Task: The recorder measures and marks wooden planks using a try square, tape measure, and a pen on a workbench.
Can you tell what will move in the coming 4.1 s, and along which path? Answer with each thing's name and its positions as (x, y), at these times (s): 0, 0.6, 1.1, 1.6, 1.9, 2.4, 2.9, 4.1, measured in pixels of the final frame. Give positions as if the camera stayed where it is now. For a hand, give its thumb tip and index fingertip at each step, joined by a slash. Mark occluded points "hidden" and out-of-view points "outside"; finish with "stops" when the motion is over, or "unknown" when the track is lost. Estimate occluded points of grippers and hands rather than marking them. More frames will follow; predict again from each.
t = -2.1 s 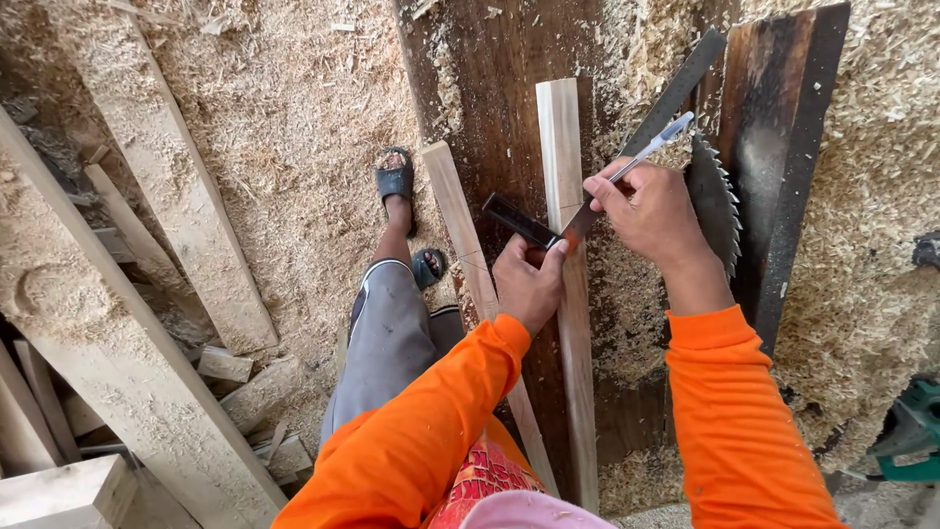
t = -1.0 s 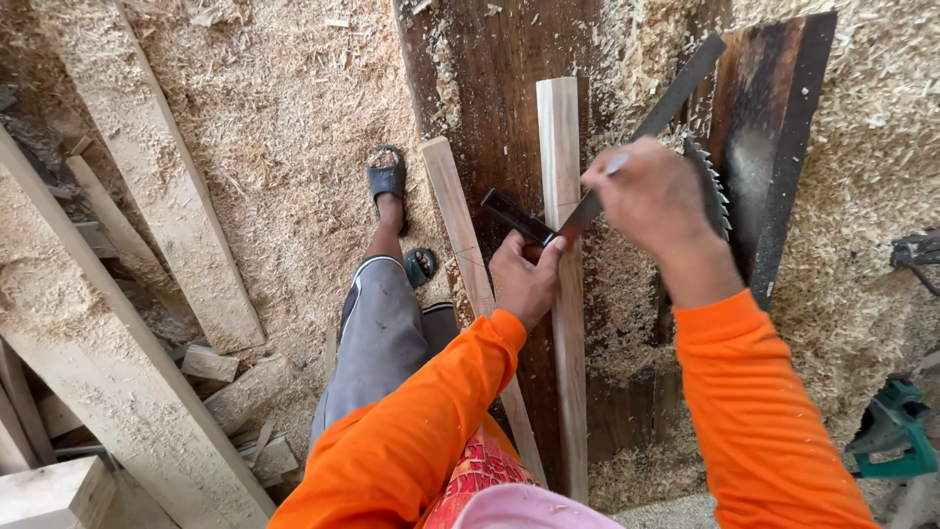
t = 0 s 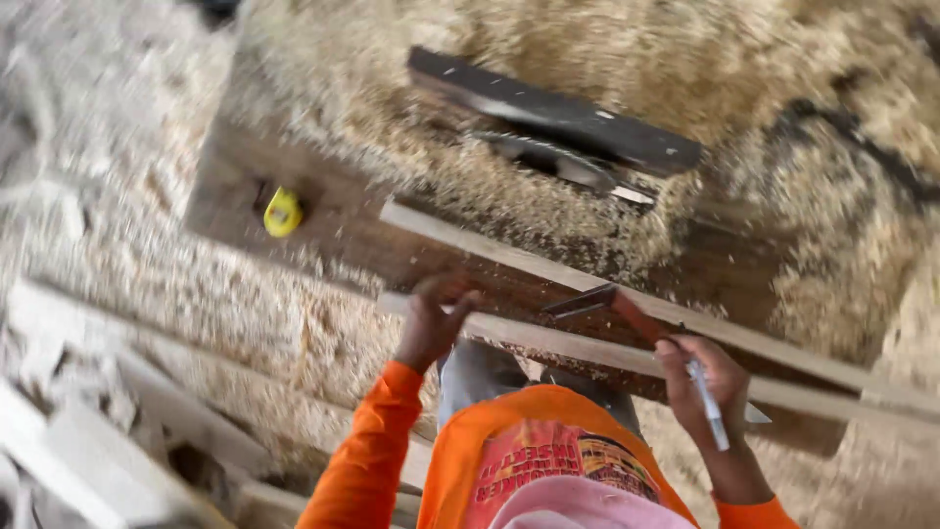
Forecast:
metal try square with dark handle: (639, 320) (586, 388) (528, 340) (474, 329) (442, 311) (448, 323) (446, 287) (448, 289)
clear ballpoint pen: (708, 403) (583, 477) (528, 423) (486, 395) (460, 386) (489, 408) (506, 331) (477, 304)
long pale wooden plank: (646, 306) (644, 293) (635, 295) (580, 287) (567, 279) (559, 284) stops
left hand: (479, 297)/(481, 284) (436, 250)/(431, 229) (414, 296)/(433, 268) (410, 307)/(404, 236) (413, 316)/(416, 235) (423, 298)/(439, 262) stops
right hand: (655, 355)/(660, 343) (580, 413)/(574, 413) (518, 375)/(519, 364) (475, 349)/(469, 351) (447, 347)/(442, 350) (464, 365)/(466, 369) (507, 312)/(511, 307) (466, 292)/(471, 277)

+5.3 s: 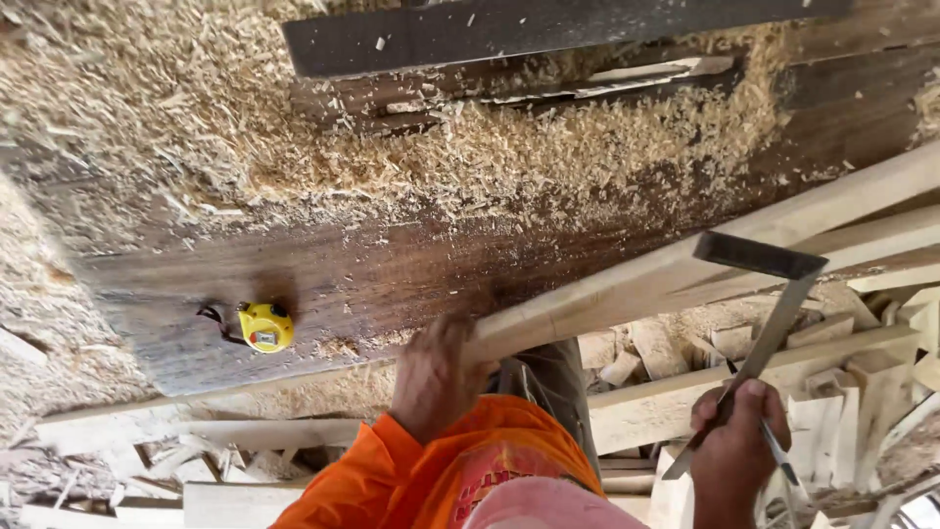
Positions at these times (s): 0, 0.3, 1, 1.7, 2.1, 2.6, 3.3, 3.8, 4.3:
metal try square with dark handle: (774, 326) (724, 353) (692, 367) (543, 343) (555, 361) (556, 365) (556, 367) (557, 366) (550, 385)
clear ballpoint pen: (778, 453) (727, 465) (717, 464) (574, 400) (632, 404) (663, 423) (642, 388) (602, 368) (633, 409)
long pale wooden plank: (690, 262) (696, 205) (690, 211) stops
long pale wooden plank: (837, 250) (837, 250) (732, 305) (754, 378) (667, 446) stops
left hand: (493, 367)/(470, 326) (453, 250)/(443, 239) (495, 352)/(505, 322) (533, 341)/(537, 296) (534, 336)/(555, 315) (524, 330)/(558, 317) (519, 335)/(559, 320) (530, 336)/(555, 317) (524, 358)/(538, 335)
right hand: (753, 381)/(727, 393) (717, 400)/(691, 414) (691, 409)/(677, 422) (556, 376)/(542, 371) (641, 392)/(601, 368) (653, 400)/(643, 389) (623, 374)/(623, 359) (584, 356)/(587, 347) (614, 412)/(597, 406)

